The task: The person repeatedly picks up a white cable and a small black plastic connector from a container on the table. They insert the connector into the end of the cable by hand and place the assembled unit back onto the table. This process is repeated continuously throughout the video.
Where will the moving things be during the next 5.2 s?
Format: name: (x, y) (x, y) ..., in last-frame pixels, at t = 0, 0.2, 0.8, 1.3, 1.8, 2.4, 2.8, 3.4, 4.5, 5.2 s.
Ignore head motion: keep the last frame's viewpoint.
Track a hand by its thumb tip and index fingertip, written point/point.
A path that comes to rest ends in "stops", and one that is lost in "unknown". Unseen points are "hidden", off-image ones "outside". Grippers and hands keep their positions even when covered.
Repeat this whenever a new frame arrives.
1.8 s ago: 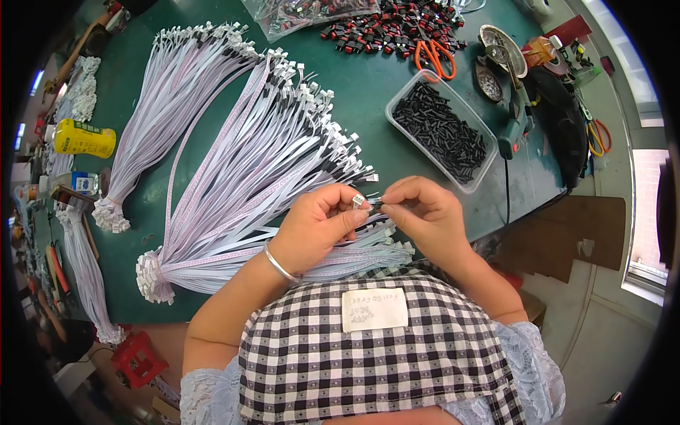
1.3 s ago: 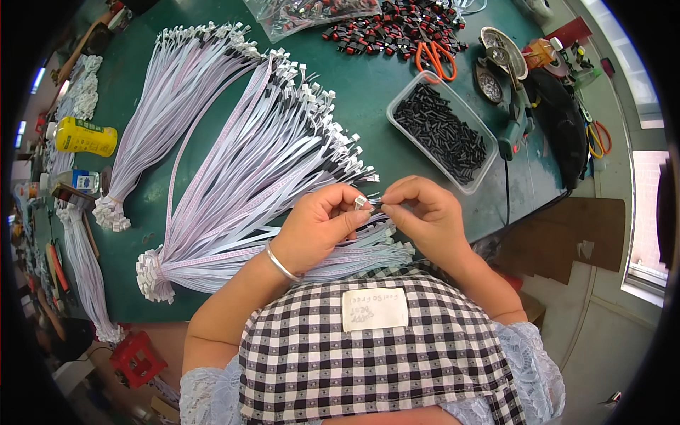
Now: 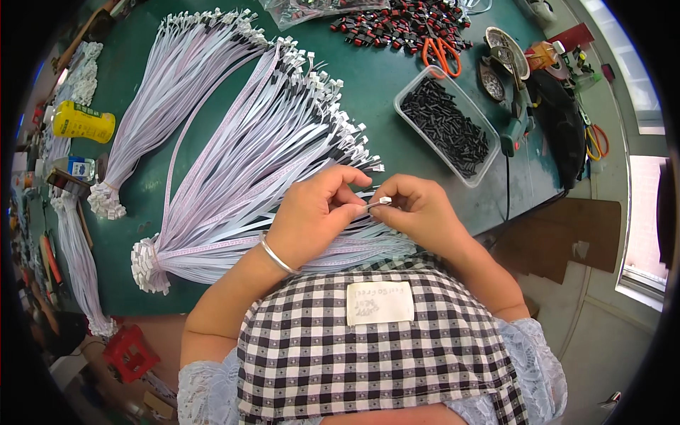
white ribbon cable: (365, 208) (362, 201) (354, 183) hidden hidden hidden hidden hidden hidden hidden
white ribbon cable: hidden hidden hidden (355, 209) (358, 196) (341, 198) (360, 190) (359, 194) (349, 207) (349, 202)
small black connector sleeve: hidden hidden hidden hidden (455, 128) (367, 203) (388, 189) (374, 194) (366, 204) (351, 205)
left hand: (359, 209)/(362, 185) (355, 203)/(358, 183) (348, 211)/(354, 205) (355, 213)/(357, 202) (358, 206)/(358, 191) (355, 207)/(353, 197) (355, 203)/(359, 192) (352, 204)/(352, 199) (355, 212)/(355, 202) (348, 213)/(342, 180)
right hand: (375, 211)/(375, 206) (372, 207)/(371, 197) (450, 147)/(448, 136) (450, 137)/(457, 134) (458, 133)/(463, 130) (372, 209)/(370, 201) (393, 194)/(390, 184) (382, 198)/(380, 191) (375, 206)/(372, 198) (363, 211)/(346, 179)

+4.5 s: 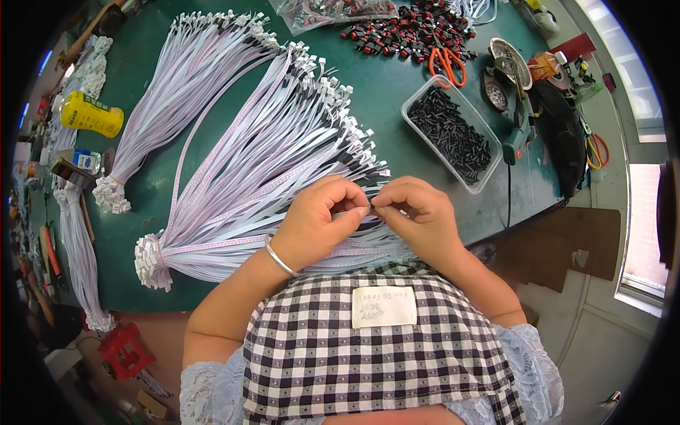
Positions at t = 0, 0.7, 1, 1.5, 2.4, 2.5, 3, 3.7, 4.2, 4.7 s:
large fanned bundle of white cables: (257, 172) (257, 172) (257, 172) (257, 172) (242, 186) (239, 181) (236, 195) (246, 177) stops
white ribbon cable: (356, 209) (356, 204) (358, 184) hidden hidden hidden hidden hidden hidden hidden
small black connector sleeve: (372, 207) (358, 207) hidden hidden hidden hidden hidden hidden hidden hidden
left hand: (361, 214)/(362, 205) (355, 215)/(350, 183) (350, 191)/(348, 187) (351, 228)/(349, 221) (276, 187)/(282, 185) (273, 184)/(278, 178) (259, 164)/(268, 159) (355, 197)/(364, 193) (368, 202)/(368, 192) (368, 208)/(367, 199)
right hand: (381, 209)/(378, 202) (369, 213)/(354, 182) (437, 154)/(439, 135) (451, 150)/(452, 141) (338, 157)/(338, 156) (329, 144)/(329, 144) (327, 155)/(326, 147) (437, 196)/(439, 181) (450, 139)/(446, 130) (455, 143)/(460, 138)

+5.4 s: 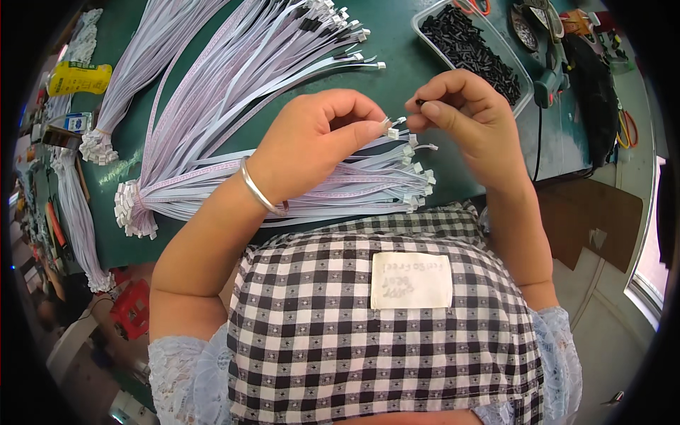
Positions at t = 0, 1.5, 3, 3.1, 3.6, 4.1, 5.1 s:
white ribbon cable: (387, 126) (387, 156) (386, 159) (386, 159) (386, 160) (386, 158) (370, 148)
small black connector sleeve: (420, 103) (407, 145) (397, 155) (397, 155) (399, 156) (396, 155) (365, 150)
left hand: (376, 130)/(376, 126) (378, 159)/(380, 155) (382, 163)/(384, 158) (382, 163)/(384, 158) (382, 166)/(385, 158) (384, 161)/(385, 156) (358, 159)/(372, 121)
right hand: (426, 102)/(418, 92) (410, 150)/(407, 141) (405, 159)/(404, 151) (405, 159)/(403, 151) (406, 158)/(406, 151) (406, 159)/(404, 151) (398, 151)/(398, 143)

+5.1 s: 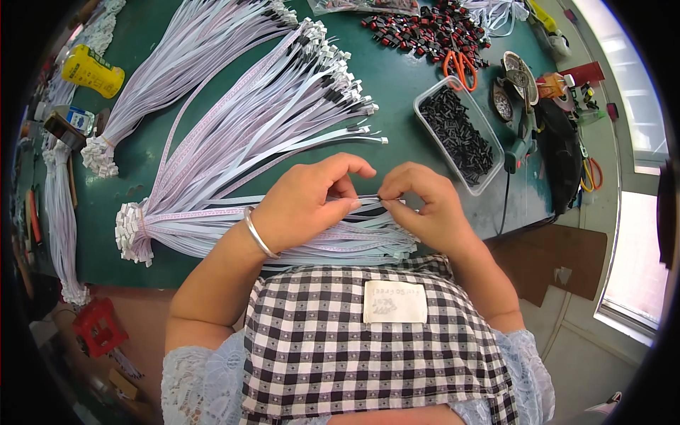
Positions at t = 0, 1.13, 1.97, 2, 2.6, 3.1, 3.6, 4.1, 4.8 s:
white ribbon cable: (363, 199) (331, 117) hidden hidden hidden hidden hidden hidden hidden
white ribbon cable: hidden hidden (372, 180) (372, 182) (376, 187) (377, 201) (374, 199) (367, 184) (357, 176)
small black connector sleeve: hidden hidden hidden hidden (458, 127) (461, 132) (465, 149) (393, 166) (384, 182)
left hand: (352, 207)/(367, 176) (328, 115)/(332, 108) (367, 188)/(368, 181) (368, 189)/(368, 183) (372, 191)/(378, 182) (373, 206)/(378, 200) (375, 209)/(368, 200) (378, 197)/(374, 190) (368, 188)/(367, 178)
right hand: (386, 203)/(387, 196) (456, 138)/(457, 123) (445, 135)/(445, 126) (443, 134)/(443, 126) (463, 131)/(462, 126) (467, 134)/(466, 127) (471, 150)/(469, 144) (400, 166)/(395, 157) (390, 182)/(388, 173)

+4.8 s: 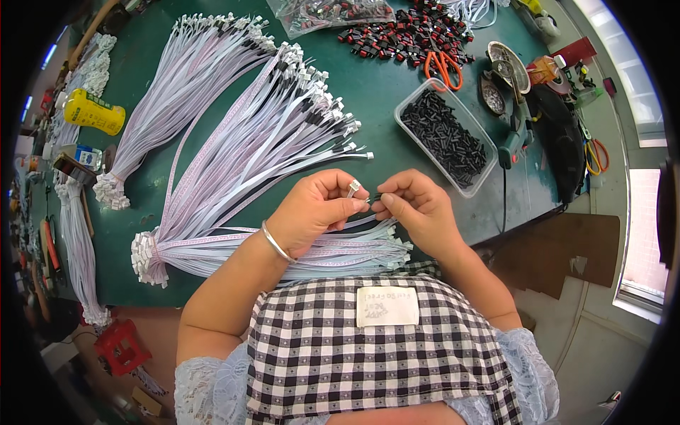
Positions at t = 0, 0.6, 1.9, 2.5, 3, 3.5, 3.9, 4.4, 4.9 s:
white ribbon cable: (351, 193) (352, 195) (362, 197) (339, 141) hidden hidden hidden hidden hidden
white ribbon cable: hidden hidden hidden hidden hidden (348, 202) (335, 208) (371, 201) (366, 192)
small black connector sleeve: (377, 197) (373, 200) (357, 200) hidden hidden hidden hidden hidden hidden
small black connector sleeve: hidden hidden hidden hidden hidden hidden hidden (417, 198) (376, 178)
left hand: (361, 204)/(360, 195) (365, 206)/(361, 195) (352, 204)/(355, 174) (333, 146)/(338, 130) (361, 220)/(363, 210) (323, 217)/(326, 201) (316, 232)/(316, 218) (374, 211)/(377, 195) (369, 208)/(372, 203)
right hand: (383, 197)/(381, 188) (380, 201)/(377, 196) (366, 199)/(365, 194) (450, 150)/(448, 136) (445, 141)/(446, 138) (428, 220)/(424, 217) (436, 203)/(432, 199) (427, 199)/(427, 190) (383, 182)/(382, 171)

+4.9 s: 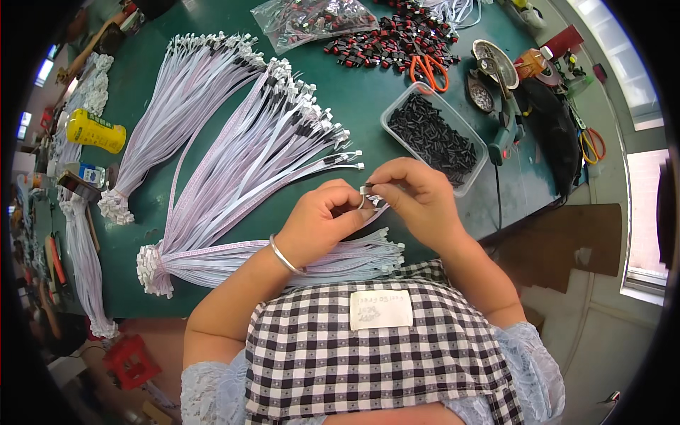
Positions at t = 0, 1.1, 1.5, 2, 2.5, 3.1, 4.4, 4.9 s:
white ribbon cable: (361, 201) (355, 199) (356, 199) (356, 198) (359, 201) (357, 196) (365, 206) (328, 150)
small black connector sleeve: (369, 186) (375, 206) (374, 205) (376, 204) (377, 205) (376, 204) (362, 214) hidden
left hand: (365, 215)/(367, 211) (363, 209)/(365, 203) (364, 208)/(366, 201) (364, 210)/(365, 201) (366, 212)/(368, 204) (361, 205)/(360, 203) (358, 217)/(358, 183) (324, 153)/(321, 144)
right hand: (376, 190)/(374, 179) (383, 210)/(380, 201) (381, 207)/(379, 199) (386, 206)/(383, 199) (385, 207)/(384, 199) (382, 208)/(382, 200) (371, 217)/(373, 159) (445, 153)/(443, 138)

